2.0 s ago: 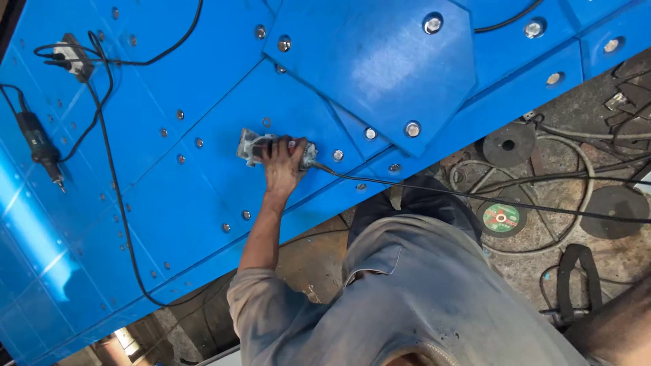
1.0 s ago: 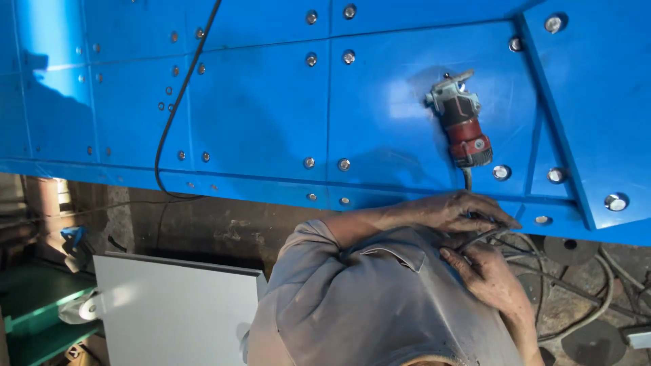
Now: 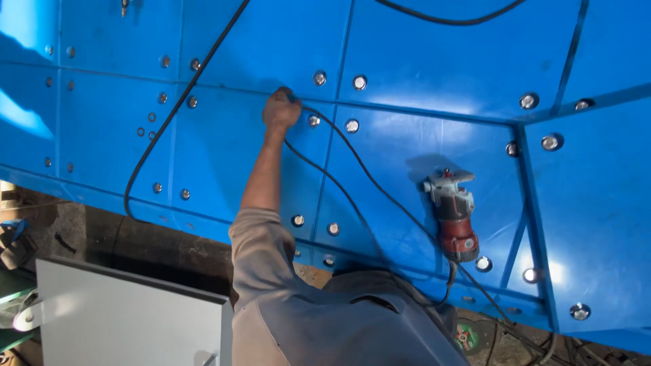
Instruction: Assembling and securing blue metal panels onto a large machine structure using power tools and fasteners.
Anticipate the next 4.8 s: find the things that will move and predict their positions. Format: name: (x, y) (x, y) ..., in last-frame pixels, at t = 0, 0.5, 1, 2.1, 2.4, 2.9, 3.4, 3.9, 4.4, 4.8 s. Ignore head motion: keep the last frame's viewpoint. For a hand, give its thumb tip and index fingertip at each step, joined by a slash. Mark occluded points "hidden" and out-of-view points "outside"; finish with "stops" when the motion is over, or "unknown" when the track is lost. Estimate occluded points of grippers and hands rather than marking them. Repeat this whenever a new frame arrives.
red and grey trim router: (454, 217) (454, 217) (454, 217) (454, 217) (454, 217) (453, 209) (445, 203) (454, 204) (463, 211) (463, 211)
power socket box: hidden hidden (326, 68) (337, 164) (337, 156) (335, 156) (328, 156) (335, 157) (328, 153) (328, 153)
black router cord with plug: (351, 153) (375, 170) (484, 278) (384, 221) (386, 214) (387, 218) (388, 217) (433, 253) stops
left hand: (296, 96)/(291, 88) outside (224, 133)/(231, 138) (340, 184)/(336, 168) (337, 162)/(327, 151) (327, 155)/(332, 150) (337, 155)/(334, 163) (351, 165)/(351, 155) (552, 314)/(556, 298) (546, 318)/(555, 294)

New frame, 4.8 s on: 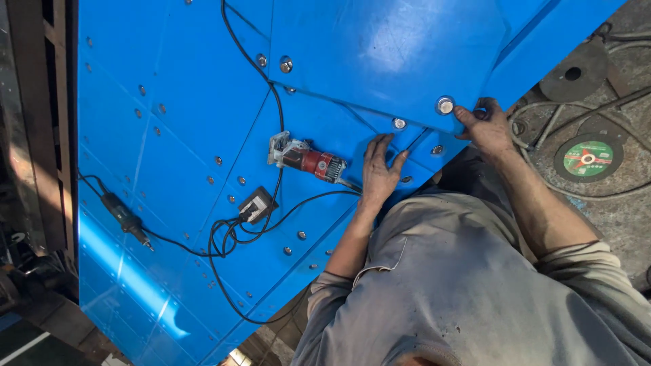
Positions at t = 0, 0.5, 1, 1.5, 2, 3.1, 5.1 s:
steel bolt: (286, 65) (286, 65) (290, 61) (277, 65) (294, 55) hidden hidden
left hand: (408, 154)/(393, 135) (300, 87)/(286, 79) (291, 61)/(283, 62) (276, 73)/(275, 69) (299, 47)/(305, 43) outside unknown
right hand: (457, 110)/(473, 103) (460, 75)/(468, 58) outside outside outside outside/(452, 1) unknown

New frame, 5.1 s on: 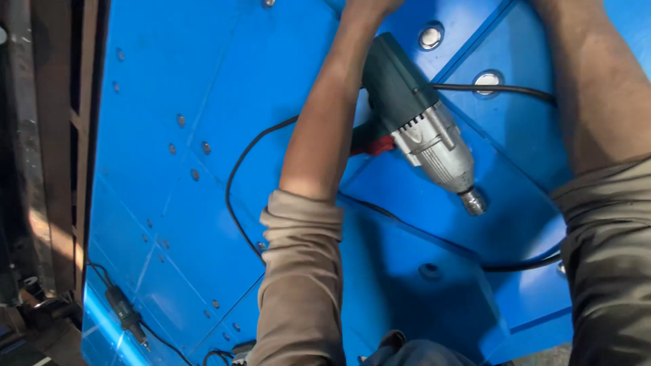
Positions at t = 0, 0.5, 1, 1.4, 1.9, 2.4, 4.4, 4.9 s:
blue panel with four holes: (417, 295) (417, 295) (417, 295) (417, 295) (417, 295) (417, 295) (417, 295) (364, 305)
steel washer: (283, 265) (283, 265) (283, 265) (280, 262) (276, 259) (399, 349) hidden hidden

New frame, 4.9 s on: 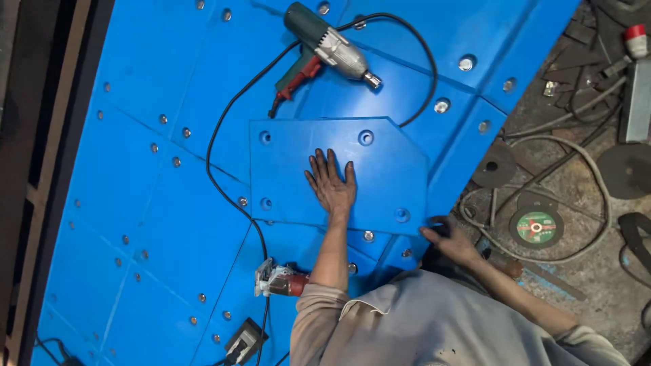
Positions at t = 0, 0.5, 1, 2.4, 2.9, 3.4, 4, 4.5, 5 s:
red and grey trim router: (285, 282) (285, 282) (285, 282) (285, 282) (295, 290) (299, 290) (297, 293) (320, 338) (324, 347)
blue panel with four holes: (338, 173) (344, 183) (395, 216) (430, 188) (431, 176) (431, 165) (410, 187) (388, 210) (388, 210)
left hand: (349, 164)/(328, 150) (398, 264)/(378, 223) (433, 330)/(439, 319) (375, 270)/(377, 263) (326, 295)/(320, 296) (314, 326)/(306, 298) (301, 293)/(270, 304) outside/(288, 327) outside
right hand: (423, 228)/(433, 219) (414, 249)/(423, 242) (511, 357)/(499, 323) unknown

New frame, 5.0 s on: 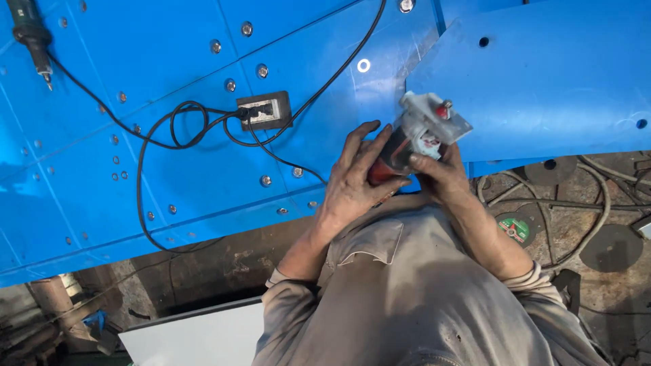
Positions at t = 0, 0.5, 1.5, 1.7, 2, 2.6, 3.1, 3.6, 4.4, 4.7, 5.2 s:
red and grey trim router: (412, 142) (407, 134) (370, 129) (376, 118) (383, 75) (459, 43) (490, 15) (479, 15) (444, 33) (449, 31) (507, 20)
left hand: (408, 191)/(389, 130) (420, 182)/(389, 125) (395, 142)/(355, 102) (396, 137)/(358, 93) (414, 82)/(386, 40) (483, 44)/outside (522, 67)/(503, 13) (415, 104)/(382, 84) (410, 98)/(386, 82) stops
right hand: (417, 157)/(419, 124) (448, 122)/(413, 112) (380, 159)/(392, 108) (373, 154)/(392, 99) (432, 119)/(471, 91) (440, 56)/outside (456, 33)/outside (479, 33)/(507, 3) (427, 65)/(455, 10) (429, 64)/(456, 9) (499, 48)/(533, 5)

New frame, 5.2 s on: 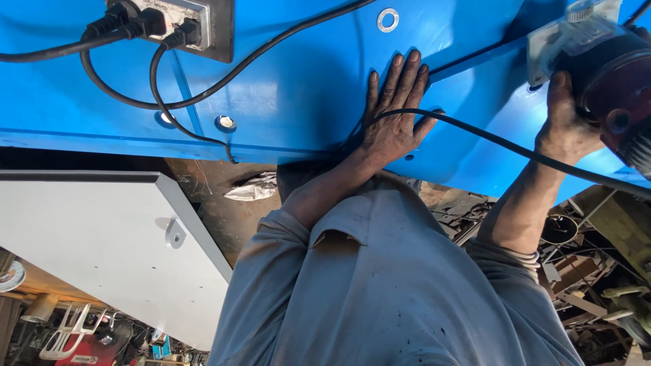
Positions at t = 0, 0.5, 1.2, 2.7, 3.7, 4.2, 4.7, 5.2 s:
red and grey trim router: (600, 76) (593, 80) (586, 89) (557, 105) (559, 106) (556, 106) (537, 113) (563, 105)
right hand: (556, 88)/(633, 76) (543, 84)/(615, 68) (537, 90)/(610, 73) (494, 105)/(557, 91) (494, 100)/(579, 62) (491, 104)/(554, 91) (472, 109)/(568, 77) (500, 105)/(575, 88)

